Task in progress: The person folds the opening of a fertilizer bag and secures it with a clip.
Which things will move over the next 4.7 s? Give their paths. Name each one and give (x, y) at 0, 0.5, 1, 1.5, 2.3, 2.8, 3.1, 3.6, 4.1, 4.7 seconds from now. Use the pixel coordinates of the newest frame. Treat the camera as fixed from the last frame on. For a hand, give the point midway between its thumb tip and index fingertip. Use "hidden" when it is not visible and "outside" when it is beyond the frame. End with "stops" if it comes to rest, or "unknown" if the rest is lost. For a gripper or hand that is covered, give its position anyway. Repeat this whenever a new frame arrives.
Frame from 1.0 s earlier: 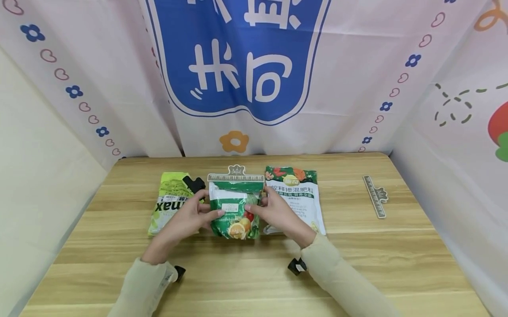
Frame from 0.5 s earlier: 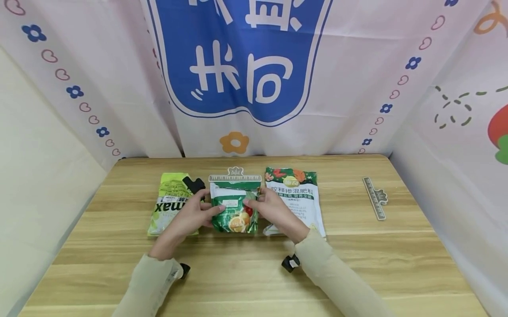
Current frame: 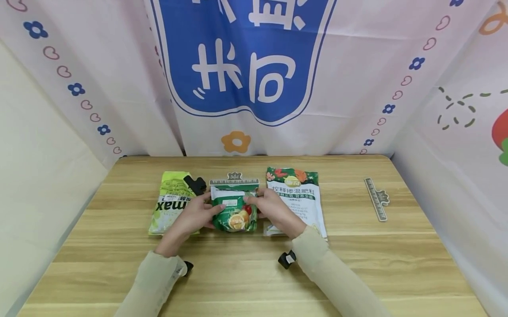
left hand: (213, 197) (213, 198) (215, 198) (217, 205) (215, 186) (239, 187) (246, 187) (257, 191) (268, 188) (267, 192)
right hand: (241, 195) (238, 201) (238, 200) (238, 198) (255, 189) (272, 187) (284, 186) (303, 187) (313, 189) (304, 198)

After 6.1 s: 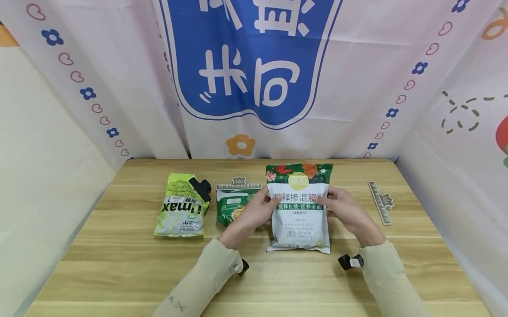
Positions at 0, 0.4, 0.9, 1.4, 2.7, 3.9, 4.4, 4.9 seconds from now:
white and green fertilizer bag: (299, 208) (298, 208) (299, 212) (299, 214) (298, 218) (300, 224) stops
left hand: (276, 193) (272, 198) (270, 202) (274, 195) (277, 195) stops
right hand: (305, 192) (307, 196) (316, 193) (317, 192) (319, 183) (321, 201) (321, 201) (323, 193)

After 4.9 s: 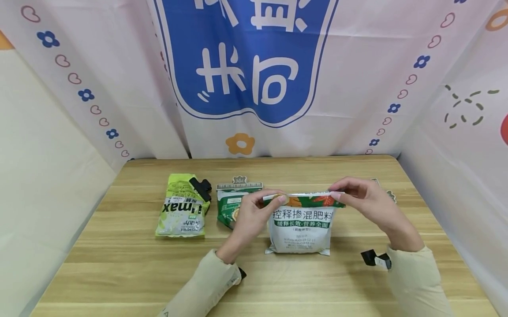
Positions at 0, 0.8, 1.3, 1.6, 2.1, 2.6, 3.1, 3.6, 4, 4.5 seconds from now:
right hand: (324, 192) (357, 178) (368, 177) (369, 177) (370, 180) (376, 182) (379, 188) (379, 190) (381, 193) (380, 199)

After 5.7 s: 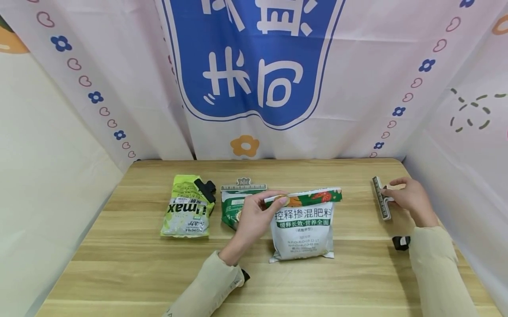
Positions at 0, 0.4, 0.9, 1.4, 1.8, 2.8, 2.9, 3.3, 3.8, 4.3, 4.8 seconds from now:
piano-key patterned clip: (382, 197) (381, 192) (375, 183) (368, 182) (363, 174) (344, 181) (342, 181) (329, 188) (311, 191) (301, 195) (294, 200)
right hand: (380, 189) (375, 185) (368, 177) (359, 175) (357, 169) (338, 178) (335, 178) (323, 183) (307, 185) (296, 188) (288, 193)

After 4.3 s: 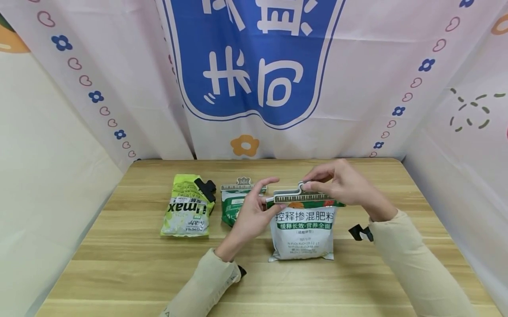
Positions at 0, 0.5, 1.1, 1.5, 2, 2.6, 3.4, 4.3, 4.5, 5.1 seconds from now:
white and green fertilizer bag: (303, 226) (305, 228) (306, 228) (305, 228) (305, 228) (306, 227) (305, 226) (312, 217) (312, 215) (310, 204)
piano-key patterned clip: (302, 195) (295, 199) (297, 199) (297, 199) (301, 197) (301, 197) (299, 195) (310, 177) (310, 174) (306, 169)
left hand: (276, 191) (277, 192) (277, 192) (278, 193) (277, 194) (279, 194) (279, 195) (297, 220) (295, 212) (291, 203)
right hand: (296, 187) (288, 192) (291, 192) (290, 192) (297, 179) (321, 182) (306, 227) (313, 213) (314, 208) (315, 197)

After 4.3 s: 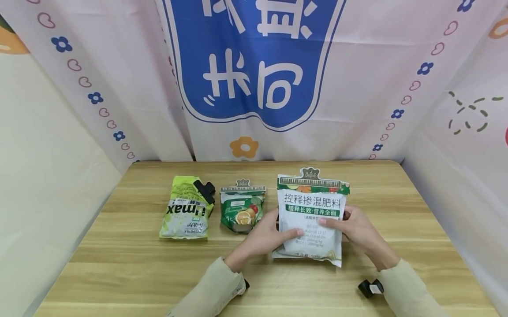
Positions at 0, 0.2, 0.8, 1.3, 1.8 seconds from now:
white and green fertilizer bag: (311, 220) (311, 218) (310, 207) stops
left hand: (296, 223) (294, 215) (290, 206) stops
right hand: (312, 216) (313, 210) (314, 199) stops

